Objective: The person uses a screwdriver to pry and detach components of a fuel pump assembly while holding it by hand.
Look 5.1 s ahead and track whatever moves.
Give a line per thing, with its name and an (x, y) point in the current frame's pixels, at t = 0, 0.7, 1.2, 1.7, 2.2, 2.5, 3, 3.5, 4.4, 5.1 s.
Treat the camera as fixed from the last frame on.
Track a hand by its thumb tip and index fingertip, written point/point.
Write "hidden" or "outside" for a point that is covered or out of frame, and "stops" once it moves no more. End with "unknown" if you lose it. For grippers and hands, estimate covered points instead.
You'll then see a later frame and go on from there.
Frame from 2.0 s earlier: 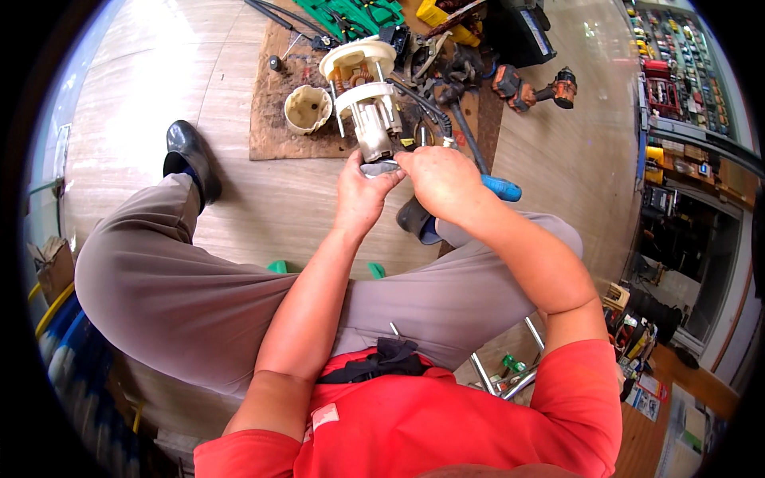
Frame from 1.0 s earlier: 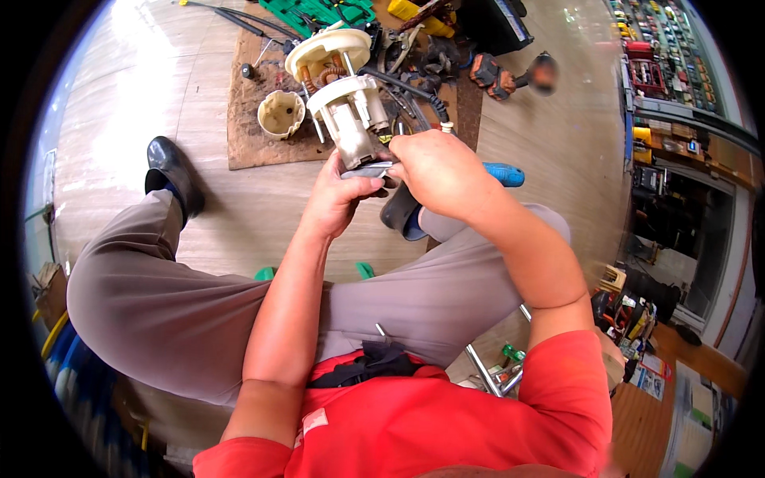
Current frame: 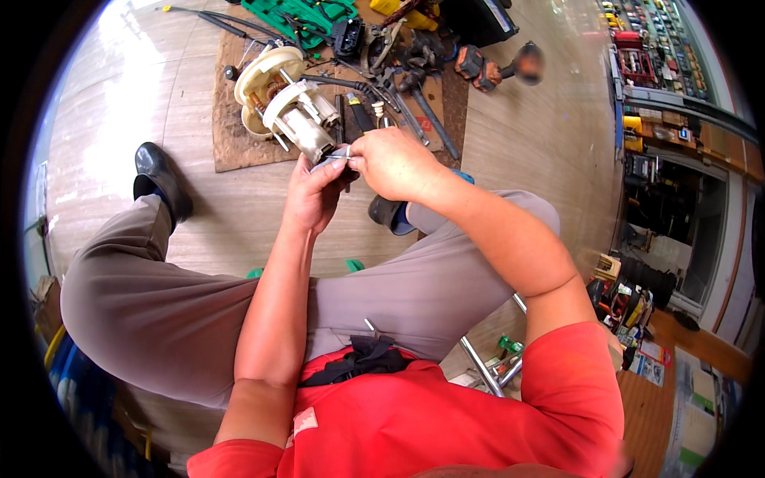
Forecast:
white plastic fuel pump assembly: (290, 103) (297, 104) (299, 101) (286, 108) (274, 112) (278, 113) (316, 104) stops
blue-handled screwdriver: (459, 177) (459, 161) (457, 161) (442, 168) (432, 173) (428, 168) (360, 137) (360, 140) (472, 167) (462, 157)
left hand: (339, 161)/(339, 141) (346, 167)/(350, 141) (349, 167)/(346, 139) (341, 166)/(335, 144) (328, 162)/(325, 137) (320, 162)/(324, 140) (334, 168)/(354, 138) (342, 173)/(358, 139) (351, 170)/(354, 140) (354, 173)/(350, 144)
right hand: (353, 164)/(358, 165) (371, 165)/(373, 166) (376, 168)/(376, 167) (363, 168)/(362, 167) (348, 167)/(349, 165) (344, 162)/(344, 162) (369, 144)/(382, 147) (370, 147)/(384, 149) (369, 161)/(384, 165) (380, 166)/(383, 167)

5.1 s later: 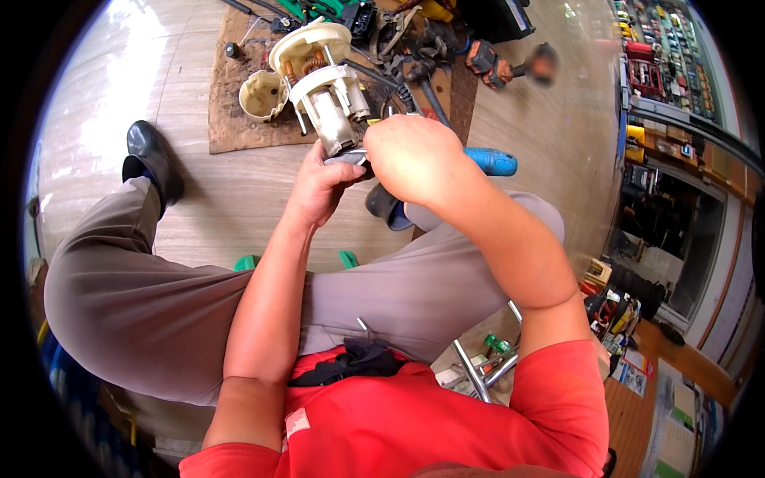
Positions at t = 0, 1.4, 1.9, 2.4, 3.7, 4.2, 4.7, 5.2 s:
white plastic fuel pump assembly: (320, 87) (297, 92) (319, 102) (314, 103) (298, 89) (301, 87) (293, 93) (290, 94)
blue-handled screwdriver: (475, 159) (398, 179) (400, 174) (400, 168) (398, 160) (397, 156) (391, 163) (378, 168)
left hand: (357, 166)/(355, 133) (324, 157)/(333, 148) (336, 166)/(337, 159) (345, 164)/(336, 158) (337, 148)/(329, 143) (337, 150)/(329, 144) (333, 148)/(325, 149) (324, 145)/(318, 147)
right hand: (387, 160)/(389, 161) (411, 204)/(400, 162) (422, 198)/(409, 163) (425, 182)/(409, 157) (423, 183)/(408, 149) (419, 175)/(406, 149) (410, 182)/(395, 152) (397, 187)/(387, 159)

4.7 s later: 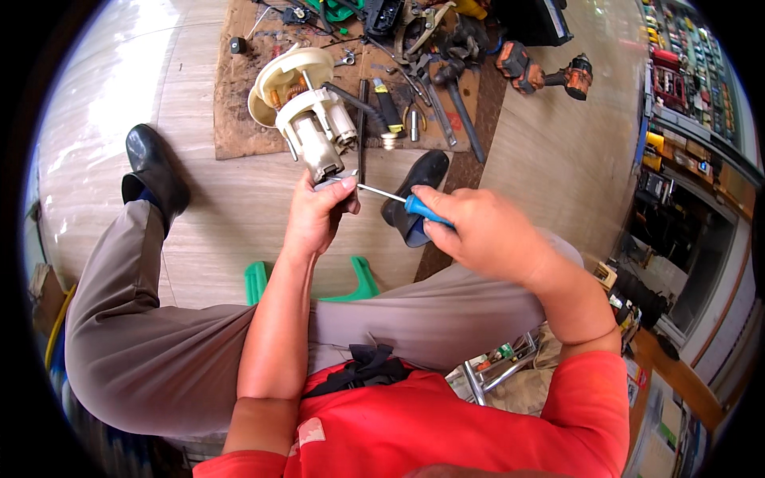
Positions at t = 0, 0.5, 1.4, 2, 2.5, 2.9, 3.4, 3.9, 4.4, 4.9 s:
white plastic fuel pump assembly: (306, 110) (303, 113) (321, 106) (330, 109) (332, 108) (348, 112) (361, 114) (339, 105) (334, 103) (329, 102)
blue-handled screwdriver: (416, 206) (401, 209) (438, 194) (439, 182) (436, 180) (437, 181) (444, 180) (456, 185) (452, 191) (447, 193)
left hand: (352, 178)/(342, 174) (341, 176)/(335, 175) (351, 187)/(350, 176) (355, 187)/(355, 179) (358, 189)/(356, 178) (361, 198)/(358, 183) (362, 209)/(363, 188) (351, 197)/(357, 177) (354, 195)/(355, 176) (357, 194)/(354, 172)
right hand: (435, 230)/(421, 192) (421, 233)/(412, 200) (460, 224)/(455, 189) (465, 202)/(456, 177) (467, 202)/(456, 177) (467, 196)/(455, 176) (477, 198)/(460, 171) (484, 202)/(475, 179) (477, 212)/(472, 187) (471, 214)/(465, 194)

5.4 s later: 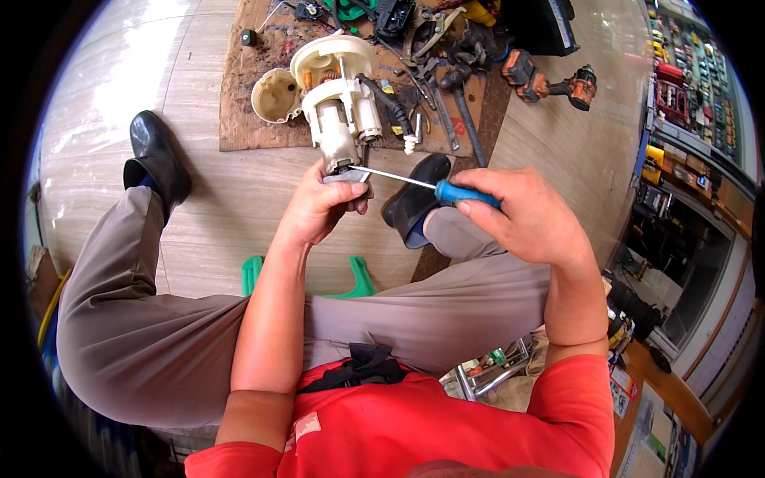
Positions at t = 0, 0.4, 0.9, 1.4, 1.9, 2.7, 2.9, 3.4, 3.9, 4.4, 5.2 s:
white plastic fuel pump assembly: (336, 100) (341, 102) (344, 114) (331, 103) (335, 102) (343, 101) (343, 101) (343, 102) (341, 102) (347, 102) (346, 111)
blue-handled screwdriver: (445, 191) (439, 192) (423, 185) (422, 177) (430, 181) (457, 200) (450, 187) (440, 162) (434, 160) (466, 169) (416, 148)
right hand: (468, 208)/(459, 190) (457, 204)/(451, 189) (438, 193)/(437, 181) (442, 198)/(432, 168) (437, 195)/(447, 172) (419, 236)/(427, 200) (406, 212)/(415, 187) (383, 185)/(397, 172) (376, 175)/(391, 166) (417, 189)/(428, 170) (366, 171)/(378, 161)

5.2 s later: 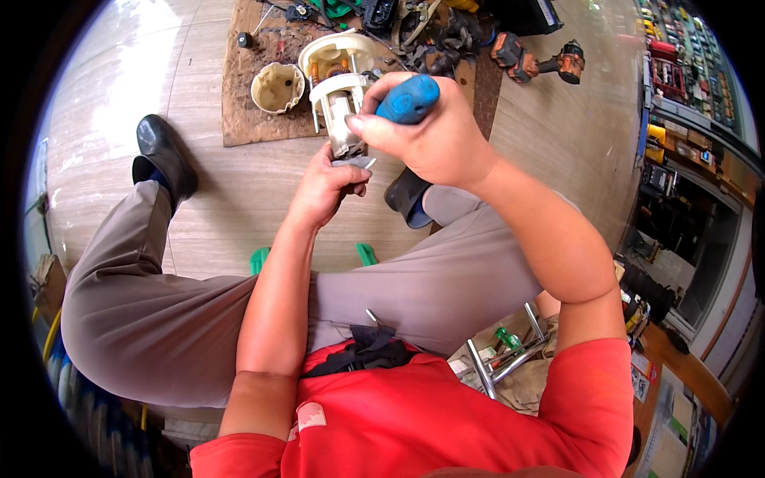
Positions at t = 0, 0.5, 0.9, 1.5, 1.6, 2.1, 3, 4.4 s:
white plastic fuel pump assembly: (338, 93) (332, 92) (327, 93) (331, 84) (330, 83) (329, 77) (327, 73) (358, 88)
blue-handled screwdriver: (398, 105) (384, 132) (390, 94) (420, 117) (425, 120) (426, 128) (446, 103) (472, 125)
left hand: (365, 172)/(360, 148) (364, 170)/(357, 148) (362, 166)/(354, 144) (361, 164)/(356, 138) (362, 164)/(356, 136) (360, 165)/(357, 132) (356, 171)/(359, 136) (371, 198)/(380, 164)
right hand: (354, 129)/(365, 121) (355, 152)/(362, 140) (353, 111)/(354, 106) (387, 144)/(387, 126) (394, 144)/(394, 126) (398, 156)/(400, 133) (392, 117)/(408, 115) (430, 172)/(452, 149)

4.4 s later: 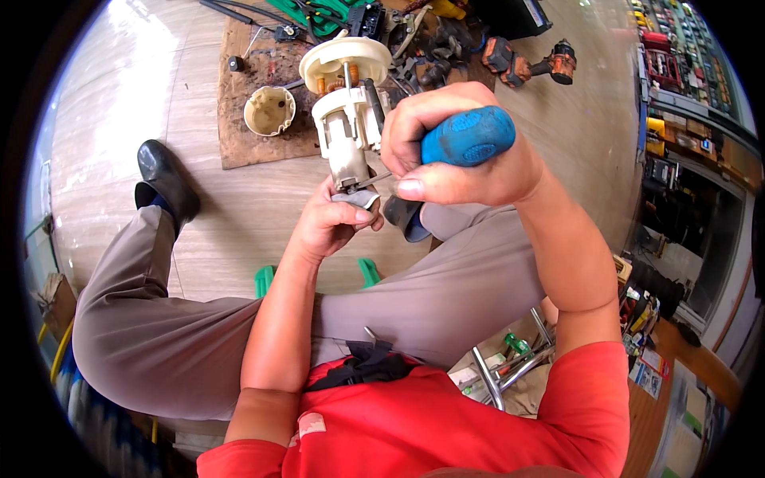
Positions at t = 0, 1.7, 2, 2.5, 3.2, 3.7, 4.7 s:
white plastic fuel pump assembly: (344, 110) (308, 99) (313, 102) (324, 108) (313, 94) (308, 95) (334, 101)
blue-handled screwdriver: (445, 145) (414, 199) (420, 156) (406, 108) (433, 198) (431, 201) (467, 116)
left hand: (362, 217)/(370, 183) (351, 199)/(355, 157) (355, 197)/(355, 158) (364, 199)/(356, 163) (330, 203)/(349, 155) (352, 200)/(354, 154) (382, 199)/(374, 165)
right hand: (406, 195)/(427, 170) (369, 219)/(386, 199) (374, 183)/(392, 168) (355, 112)/(372, 125) (384, 230)/(405, 201) (387, 219)/(407, 197) (410, 130)/(414, 101)

